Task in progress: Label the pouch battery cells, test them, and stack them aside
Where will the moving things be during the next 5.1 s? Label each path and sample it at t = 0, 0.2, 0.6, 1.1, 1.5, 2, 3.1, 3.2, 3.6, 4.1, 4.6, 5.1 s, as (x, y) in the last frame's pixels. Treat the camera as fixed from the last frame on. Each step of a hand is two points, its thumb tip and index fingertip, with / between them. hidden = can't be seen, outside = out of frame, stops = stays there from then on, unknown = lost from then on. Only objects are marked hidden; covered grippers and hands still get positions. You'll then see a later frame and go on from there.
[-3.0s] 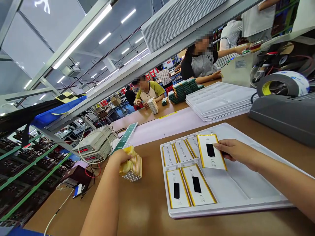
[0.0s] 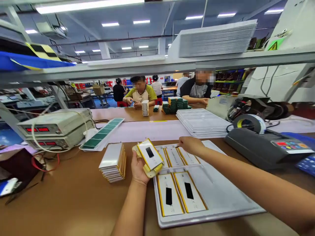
yellow plastic jig: (150, 169) (148, 167) (144, 165) (147, 166) (147, 171) (144, 175) (150, 167) (151, 167) (151, 166) (151, 167) (152, 164) (140, 148)
white pouch battery cell: (189, 156) (189, 156) (189, 156) (188, 155) (173, 142) (144, 159) (149, 156) (149, 156) (150, 155) (150, 156) (150, 155) (139, 149)
black tweezers: (179, 145) (193, 150) (194, 150) (194, 151) (183, 151) (165, 151) (203, 169) stops
left hand: (135, 150)/(148, 146) (132, 151)/(143, 144) (129, 150)/(143, 144) (132, 150)/(145, 145) (131, 153)/(148, 148) (127, 155)/(147, 148) (148, 156)/(151, 151) (149, 156)/(152, 150) (149, 155)/(152, 150) (149, 154)/(150, 150) (149, 152)/(149, 149) (144, 143)/(133, 135)
right hand: (178, 144)/(181, 147) (195, 148)/(195, 148) (197, 148)/(198, 149) (191, 148)/(195, 152) (175, 141)/(180, 145) (162, 150)/(167, 152) (202, 165)/(201, 168) stops

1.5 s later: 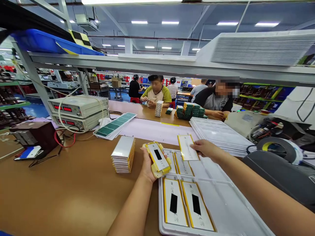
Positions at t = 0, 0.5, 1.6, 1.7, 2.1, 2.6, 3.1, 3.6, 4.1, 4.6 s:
yellow plastic jig: (157, 169) (154, 172) (161, 166) (161, 166) (162, 165) (162, 166) (164, 164) (160, 144) (134, 138) (129, 140)
white pouch battery cell: (188, 147) (156, 157) (160, 155) (160, 155) (161, 154) (161, 155) (161, 154) (154, 146) hidden hidden
black tweezers: (195, 158) (178, 154) (215, 182) stops
left hand: (143, 148)/(160, 147) (139, 149)/(160, 147) (159, 154)/(162, 150) (159, 154)/(162, 150) (160, 153)/(163, 150) (160, 153)/(161, 149) (160, 151)/(160, 148) (162, 141)/(150, 131) (135, 143)/(129, 131) (133, 144)/(123, 128)
right hand: (189, 147)/(193, 151) (175, 152)/(179, 155) (214, 179)/(213, 181) (215, 179)/(213, 181) (215, 179)/(213, 180) (213, 181)/(211, 182) (214, 180)/(212, 181) (215, 180)/(211, 180) (217, 182)/(213, 181) (216, 180)/(211, 180)

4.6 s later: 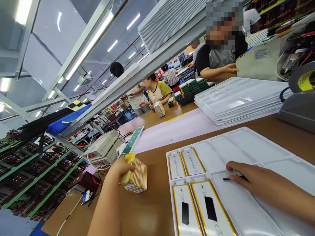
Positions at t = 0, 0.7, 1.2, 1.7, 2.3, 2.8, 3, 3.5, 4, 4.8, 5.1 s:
yellow plastic jig: (128, 168) (128, 168) (126, 167) (169, 170) (167, 172) (166, 173) (165, 173) (165, 184) (163, 183) (164, 187) (161, 188)
pouch cell with black tape: (211, 208) (211, 208) (211, 208) (211, 208) (211, 208) (210, 205) (192, 172) (160, 170) (160, 171) hidden hidden
white pouch battery cell: (192, 161) (192, 161) (192, 161) (192, 161) (192, 161) (192, 161) (192, 161) (192, 161) (192, 162) (156, 170) (154, 173)
black tweezers: (233, 177) (232, 177) (232, 176) (228, 186) (222, 198) (204, 174) (198, 167) (187, 152) (198, 157) (178, 165) (170, 168)
left hand: (134, 169)/(126, 157) (133, 168)/(126, 157) (129, 163)/(121, 158) (162, 164)/(169, 162) (156, 164)/(166, 160) (152, 166)/(166, 159) (152, 166)/(165, 159) (148, 166)/(159, 159) (147, 166)/(158, 159) (146, 167)/(157, 160) (142, 169)/(154, 161)

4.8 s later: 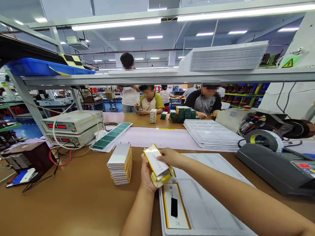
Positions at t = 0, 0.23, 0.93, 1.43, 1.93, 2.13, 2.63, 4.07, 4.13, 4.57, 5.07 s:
yellow plastic jig: (159, 178) (158, 178) (155, 174) (155, 168) (122, 145) (123, 146) (121, 148) (164, 167) (164, 168) (160, 175) (154, 174)
white pouch battery cell: (156, 161) (156, 162) (156, 163) (159, 158) hidden hidden hidden (120, 149) stops
pouch cell with black tape: (175, 206) (175, 206) (175, 203) (197, 182) (197, 182) (196, 180) (194, 180) (186, 163) (178, 160) (161, 163) (154, 163)
left hand: (146, 155)/(158, 152) (142, 155)/(157, 152) (154, 160)/(157, 154) (154, 153)/(156, 150) (131, 140)/(127, 132) (130, 148)/(125, 137) (132, 145)/(126, 139) (154, 154)/(168, 153) (155, 154)/(169, 153) (147, 154)/(160, 151) (143, 151)/(154, 153)
right hand: (159, 158)/(160, 158) (172, 163)/(176, 166) (176, 191)/(182, 199) (196, 174)/(202, 181) (196, 173)/(202, 181) (196, 173)/(200, 179) (196, 172)/(198, 178) (187, 156)/(187, 161) (180, 154)/(179, 158) (174, 152)/(178, 157) (176, 163)/(176, 163)

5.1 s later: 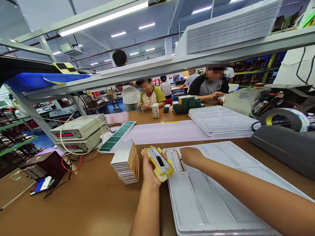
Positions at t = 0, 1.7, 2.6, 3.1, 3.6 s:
yellow plastic jig: (160, 172) (167, 177) (123, 145) (120, 148) (133, 138)
white pouch battery cell: (175, 161) (167, 166) hidden hidden hidden
white plastic compartment tray: (221, 177) (219, 177) hidden hidden (212, 173)
black tweezers: (181, 159) (256, 167) hidden hidden (250, 165)
left hand: (147, 150)/(159, 151) (165, 162)/(167, 155) (134, 146)/(126, 136) (133, 145)/(124, 142) (142, 135)/(130, 122)
right hand: (183, 157)/(183, 158) (247, 166)/(245, 164) unknown

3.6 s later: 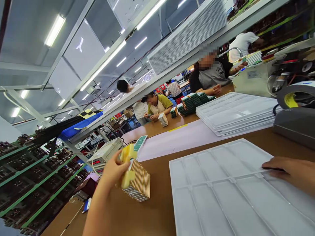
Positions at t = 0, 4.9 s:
yellow plastic jig: (127, 166) (174, 175)
white plastic compartment tray: (231, 182) (221, 103)
black tweezers: (276, 169) outside
left hand: (132, 163)/(126, 151) (174, 172)/(175, 167)
right hand: (267, 170)/(265, 166) outside

